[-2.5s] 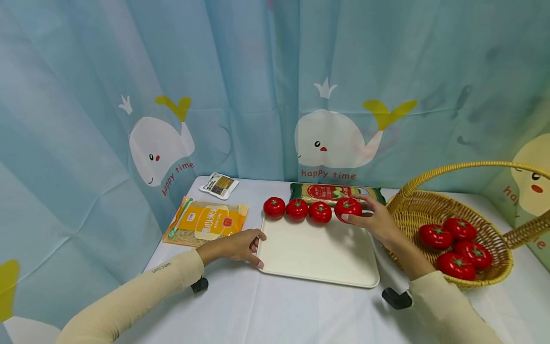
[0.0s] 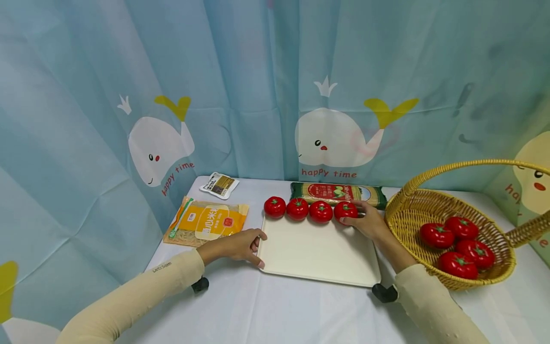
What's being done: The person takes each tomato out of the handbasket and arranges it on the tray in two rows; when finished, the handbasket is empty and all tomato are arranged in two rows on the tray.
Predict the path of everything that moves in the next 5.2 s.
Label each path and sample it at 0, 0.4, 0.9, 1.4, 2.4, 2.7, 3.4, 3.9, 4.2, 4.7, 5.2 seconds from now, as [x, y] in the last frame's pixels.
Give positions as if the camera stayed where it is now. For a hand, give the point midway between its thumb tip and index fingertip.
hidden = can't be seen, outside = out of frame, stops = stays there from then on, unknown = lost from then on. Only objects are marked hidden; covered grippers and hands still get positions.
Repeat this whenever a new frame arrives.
right hand: [357, 209] [357, 210] [358, 210] [358, 210] [374, 232] [398, 231] [440, 212] [442, 214] [443, 218] [444, 222] [444, 226]

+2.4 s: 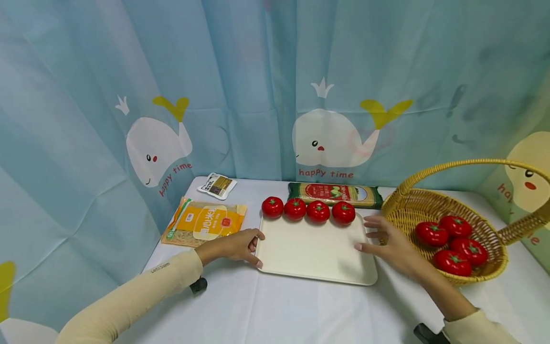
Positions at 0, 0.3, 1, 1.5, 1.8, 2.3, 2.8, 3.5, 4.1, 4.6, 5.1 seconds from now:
red tomato: [432, 233] [432, 233] [432, 233] [432, 233] [432, 233] [430, 234] [426, 231] [423, 230] stops
right hand: [370, 231] [394, 229] [435, 211] [437, 213] [438, 217] [439, 221] [438, 224] [434, 226] [433, 221] [431, 222] [430, 225]

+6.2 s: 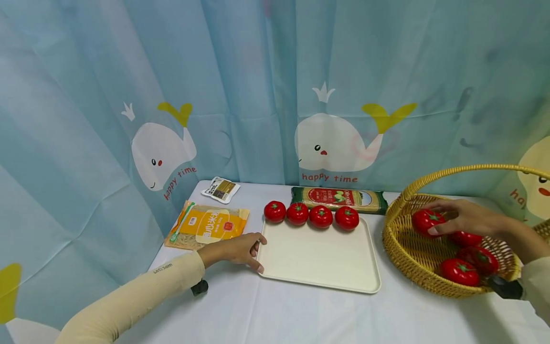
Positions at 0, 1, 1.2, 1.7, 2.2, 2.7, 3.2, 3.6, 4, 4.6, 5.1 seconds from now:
red tomato: [429, 223] [436, 231] [433, 235] [424, 240] [401, 240] [382, 235] [361, 233] [337, 231] [316, 231] [295, 237] [290, 235]
right hand: [438, 219] [444, 227] [442, 230] [430, 236] [406, 237] [388, 230] [365, 228] [342, 228] [322, 230] [302, 236] [297, 233]

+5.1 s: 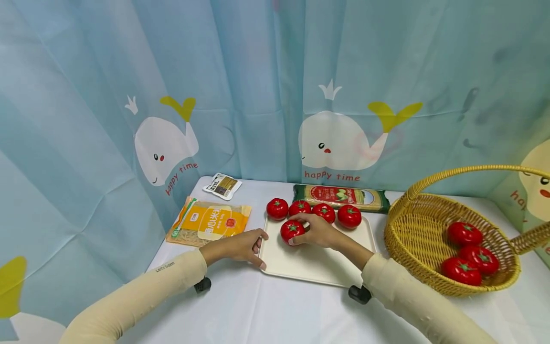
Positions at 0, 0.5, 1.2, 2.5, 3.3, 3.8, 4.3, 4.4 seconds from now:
red tomato: [293, 232] [286, 233] stops
right hand: [300, 231] [294, 232] [292, 234] [301, 232] [347, 229] [403, 220] [448, 215] [452, 214]

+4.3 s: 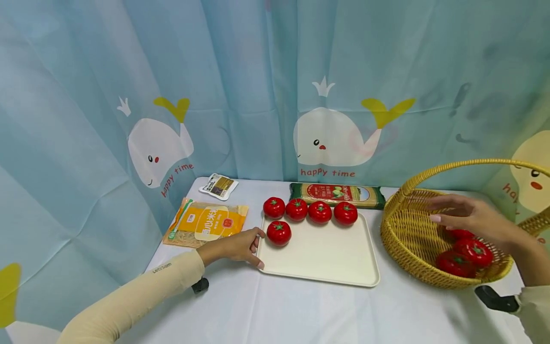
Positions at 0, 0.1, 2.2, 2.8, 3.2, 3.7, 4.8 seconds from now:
red tomato: [460, 230] [460, 230] [456, 225] [450, 226] [448, 226] [445, 227] [436, 215]
right hand: [442, 210] [446, 209] [462, 215] [460, 220] unknown

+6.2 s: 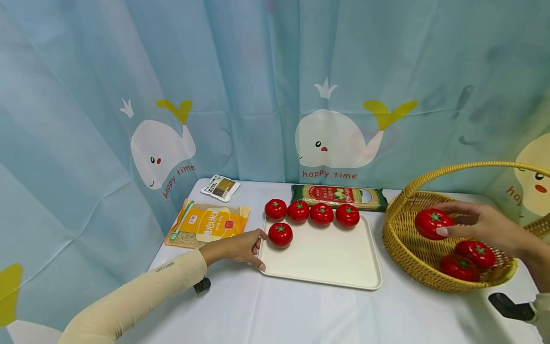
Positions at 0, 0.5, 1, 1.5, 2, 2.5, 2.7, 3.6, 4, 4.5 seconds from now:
red tomato: [434, 224] [423, 233] [404, 237] [379, 236] [357, 230] [339, 229] [331, 227] [312, 231] [309, 234] [307, 235]
right hand: [448, 218] [437, 228] [417, 233] [391, 232] [368, 226] [350, 225] [343, 223] [323, 227] [320, 230] [317, 231]

